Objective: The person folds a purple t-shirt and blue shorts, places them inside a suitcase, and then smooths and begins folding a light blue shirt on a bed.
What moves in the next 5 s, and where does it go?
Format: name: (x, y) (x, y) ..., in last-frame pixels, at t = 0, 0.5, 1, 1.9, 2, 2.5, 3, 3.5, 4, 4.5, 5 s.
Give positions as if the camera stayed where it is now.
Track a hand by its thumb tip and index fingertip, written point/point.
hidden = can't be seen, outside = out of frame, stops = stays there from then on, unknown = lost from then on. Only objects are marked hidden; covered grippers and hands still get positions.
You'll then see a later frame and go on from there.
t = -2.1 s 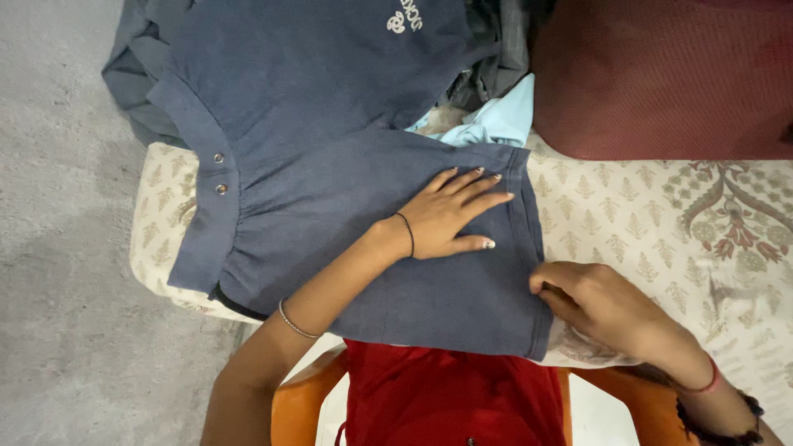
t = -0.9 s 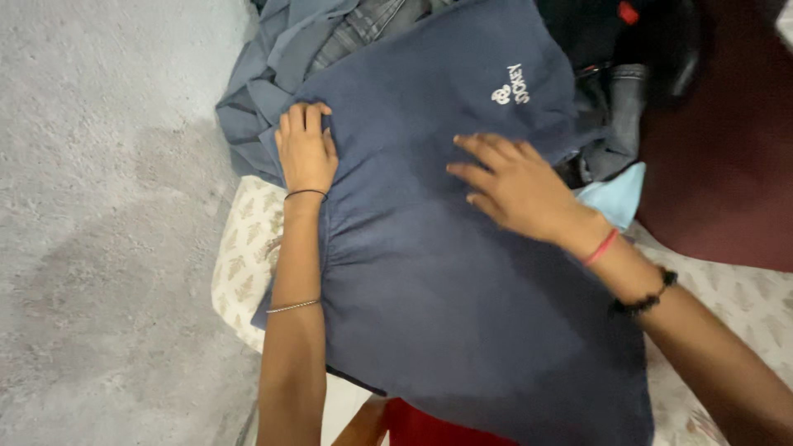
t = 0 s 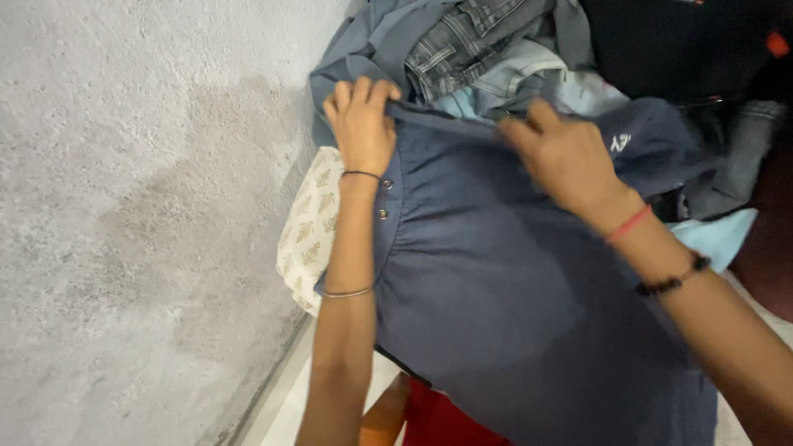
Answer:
dark blue shorts: (527, 242) (538, 279) (537, 309) (514, 327) (509, 325) (527, 219) (537, 216) (522, 226) (526, 253) (520, 252) (523, 259)
left hand: (383, 117)/(395, 91) (365, 218)/(376, 197) (346, 260)/(358, 250) (385, 231)/(379, 207) (370, 224)/(358, 207) (390, 186)/(388, 154) (356, 208)/(387, 184) (335, 192)/(351, 168) (482, 212)/(498, 187) (559, 179)/(631, 132) (554, 190)/(596, 164)
right hand: (514, 146)/(503, 126) (645, 257)/(646, 254) (645, 400)/(600, 354) (636, 325)/(648, 295) (657, 313)/(676, 309) (644, 212)/(665, 184) (585, 352)/(558, 305) (633, 364)/(589, 318) (754, 214)/(786, 196) (696, 237)/(704, 215) (688, 265)/(692, 253)

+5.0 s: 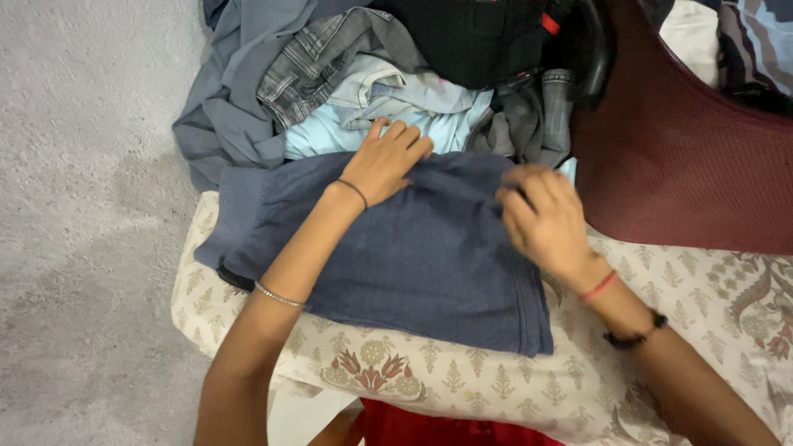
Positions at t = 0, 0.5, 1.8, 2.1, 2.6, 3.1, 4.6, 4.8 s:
dark blue shorts: (396, 245) (394, 248) (378, 233) (386, 227) (417, 239) (417, 239) (417, 239) (427, 224)
left hand: (411, 181)/(430, 151) (407, 167)/(413, 155) (500, 215)/(486, 203) (541, 347)/(543, 329) (447, 255)/(448, 245) (388, 212)/(346, 189) (291, 194)/(233, 174) (273, 205)/(233, 212)
right hand: (510, 208)/(505, 197) (528, 178)/(521, 169) (520, 167)/(526, 144) (535, 161)/(540, 139) (498, 203)/(494, 169) (506, 210)/(522, 163) (426, 220)/(413, 180) (405, 305)/(376, 275)

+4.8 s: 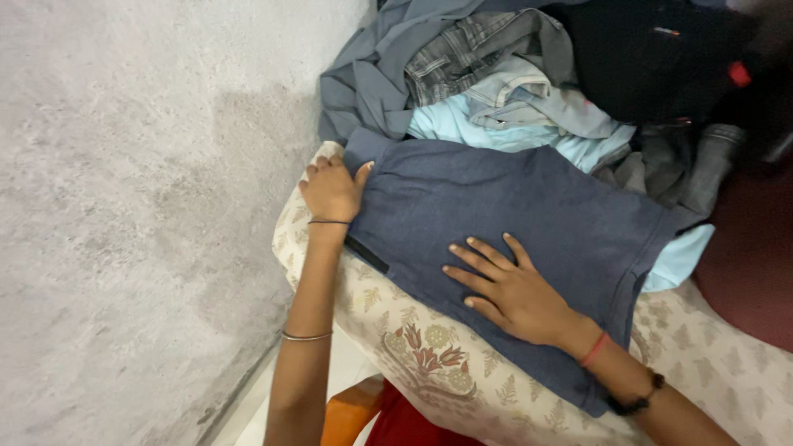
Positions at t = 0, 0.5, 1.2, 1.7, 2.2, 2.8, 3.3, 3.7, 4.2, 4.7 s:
dark blue shorts: (496, 235) (486, 242) (501, 240) (521, 263) (534, 260) (541, 272) (533, 270) (532, 269) (517, 256) (508, 244)
left hand: (371, 166)/(334, 160) (357, 176)/(345, 156) (406, 165)/(398, 151) (546, 325)/(570, 282) (474, 300)/(531, 293) (524, 279)/(532, 258) (504, 263)/(494, 222) (494, 280)/(498, 224) (486, 232)/(519, 189) (445, 206)/(423, 191)
right hand: (464, 304)/(447, 266) (469, 313)/(454, 279) (484, 299)/(474, 263) (582, 238)/(576, 225) (639, 262)/(642, 244) (648, 292)/(653, 245) (613, 293)/(627, 252) (609, 267)/(650, 225) (633, 271)/(656, 236) (627, 279)/(641, 255)

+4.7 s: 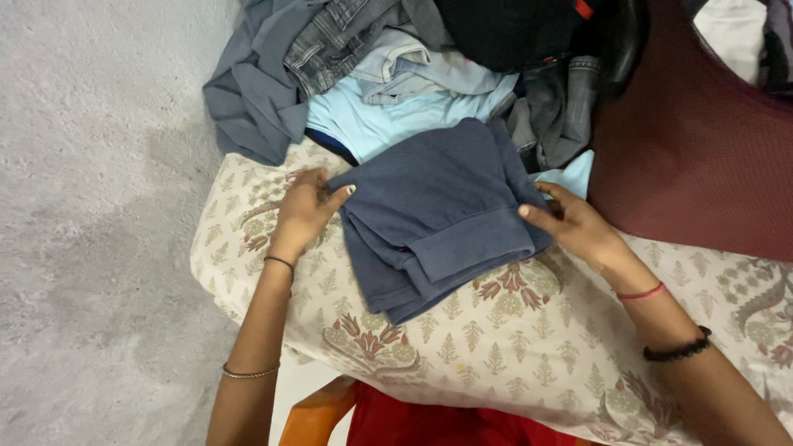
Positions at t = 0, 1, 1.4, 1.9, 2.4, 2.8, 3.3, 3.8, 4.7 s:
dark blue shorts: (436, 213) (439, 210) (446, 218) (441, 219) (519, 122) outside outside outside outside
left hand: (348, 195)/(326, 187) (388, 235)/(348, 187) (382, 258)/(385, 222) (397, 262)/(379, 210) (462, 176)/(427, 79) outside outside outside outside
right hand: (524, 212)/(533, 187) (533, 213)/(532, 214) (547, 232)/(538, 225) (496, 243)/(492, 225) (612, 168)/(619, 83) outside unknown

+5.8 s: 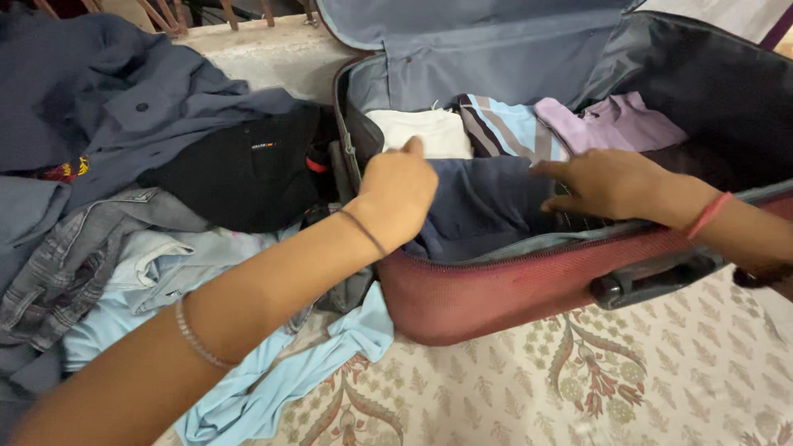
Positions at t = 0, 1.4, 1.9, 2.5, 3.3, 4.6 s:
dark blue shorts: (483, 204) (346, 255) stops
light blue shirt: (254, 365) (254, 365) (254, 365) (230, 336) (205, 310) (210, 311)
left hand: (416, 193)/(415, 184) (226, 328)/(180, 247) (160, 384)/(138, 340) (123, 368)/(120, 362) (54, 346)/(76, 337) (143, 384)/(116, 345)
right hand: (550, 215)/(531, 175) (221, 333)/(175, 263) (163, 422)/(147, 377) (181, 424)/(165, 408) (202, 298)/(197, 287) (189, 354)/(182, 326)

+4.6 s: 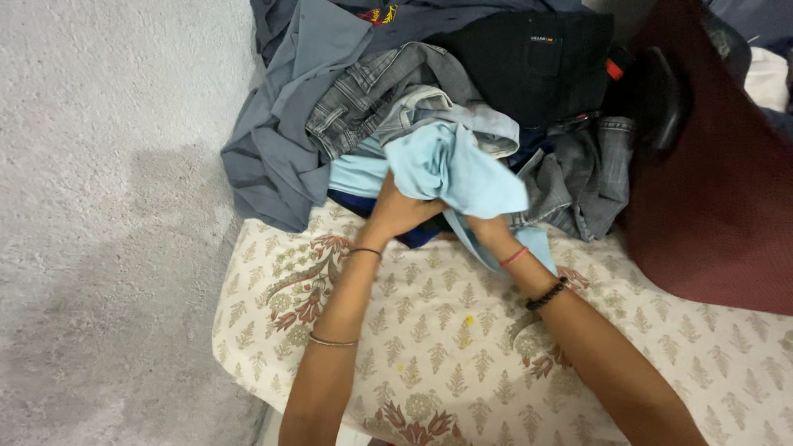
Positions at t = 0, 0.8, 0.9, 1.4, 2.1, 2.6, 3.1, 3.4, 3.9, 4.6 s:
light blue shirt: (446, 173) (512, 277) (512, 279) (622, 317) (651, 386) (557, 344) (499, 326) (452, 337) (441, 327) (378, 270)
left hand: (449, 203)/(440, 162) (414, 201)/(419, 180) (454, 215)/(435, 191) (628, 272)/(629, 220) outside (439, 297)/(403, 260) (291, 287)/(285, 279) (247, 307)/(228, 289) (306, 281)/(281, 257) (294, 286)/(283, 282)
right hand: (454, 199)/(455, 172) (543, 283)/(539, 259) (547, 279)/(545, 251) (627, 295)/(635, 242) (586, 303)/(541, 246) (556, 299)/(538, 243) (531, 188)/(518, 171) (446, 226)/(440, 199) (486, 204)/(487, 189) (391, 142)/(369, 127)

